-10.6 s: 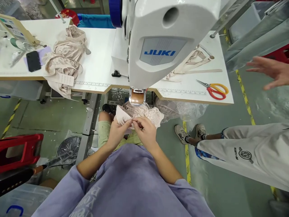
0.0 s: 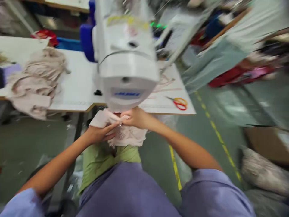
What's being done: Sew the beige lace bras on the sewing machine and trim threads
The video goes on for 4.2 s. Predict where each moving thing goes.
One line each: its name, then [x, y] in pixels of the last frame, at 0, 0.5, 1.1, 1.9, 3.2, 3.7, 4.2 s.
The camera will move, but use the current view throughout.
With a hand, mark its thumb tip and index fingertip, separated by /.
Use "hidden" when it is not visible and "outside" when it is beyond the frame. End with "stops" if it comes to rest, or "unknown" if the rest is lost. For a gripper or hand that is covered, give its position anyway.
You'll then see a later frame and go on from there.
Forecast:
left hand: [113, 135]/[119, 126] [112, 130]/[119, 123] [116, 133]/[119, 122] [112, 132]/[119, 125] [119, 130]/[117, 119] [119, 131]/[117, 118] unknown
right hand: [122, 122]/[123, 125] [124, 122]/[129, 125] [124, 120]/[122, 120] [128, 122]/[121, 123] unknown

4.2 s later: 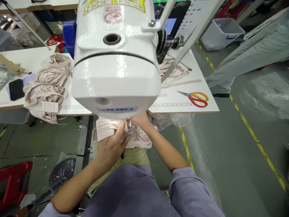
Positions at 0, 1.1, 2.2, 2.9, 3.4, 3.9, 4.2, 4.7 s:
beige lace bra: [126, 131] [133, 141] [131, 142] [139, 133] [136, 137] [128, 142] [126, 142] [125, 144]
scissors with red and yellow handles: [195, 98] [195, 98] [195, 98] [195, 98] [190, 99] [143, 160] [134, 157] [141, 163]
right hand: [126, 106]/[128, 105] [136, 139]/[135, 140] [129, 151]/[129, 145] [136, 138]/[133, 137] [195, 102]/[195, 98] [144, 166]/[143, 156] [136, 160]/[134, 151] [143, 169]/[141, 157]

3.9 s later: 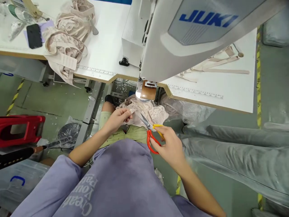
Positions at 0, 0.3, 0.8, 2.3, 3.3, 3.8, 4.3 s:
beige lace bra: [144, 113] [141, 112] [140, 113] [150, 110] [141, 120] [140, 104] [141, 101]
scissors with red and yellow handles: [152, 133] [143, 128] [148, 134] [205, 80] [222, 64] stops
right hand: [152, 138]/[153, 130] [145, 131]/[145, 124] [150, 140]/[151, 130] [201, 84]/[204, 80] [152, 116]/[145, 119] [156, 85]/[154, 83] unknown

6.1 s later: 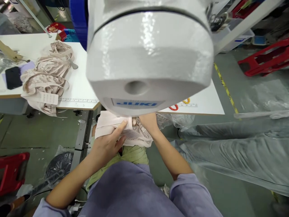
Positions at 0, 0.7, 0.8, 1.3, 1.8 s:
beige lace bra: [125, 129] [127, 129] [128, 129] [131, 130] [141, 140]
left hand: [122, 136]/[123, 121] [125, 135]/[127, 120] [126, 135]/[128, 120] [129, 139]/[119, 117] [143, 171]/[141, 147]
right hand: [135, 103]/[133, 103] [140, 109]/[138, 106] [140, 110]/[138, 107] [139, 113]/[137, 110] [144, 141]/[143, 140]

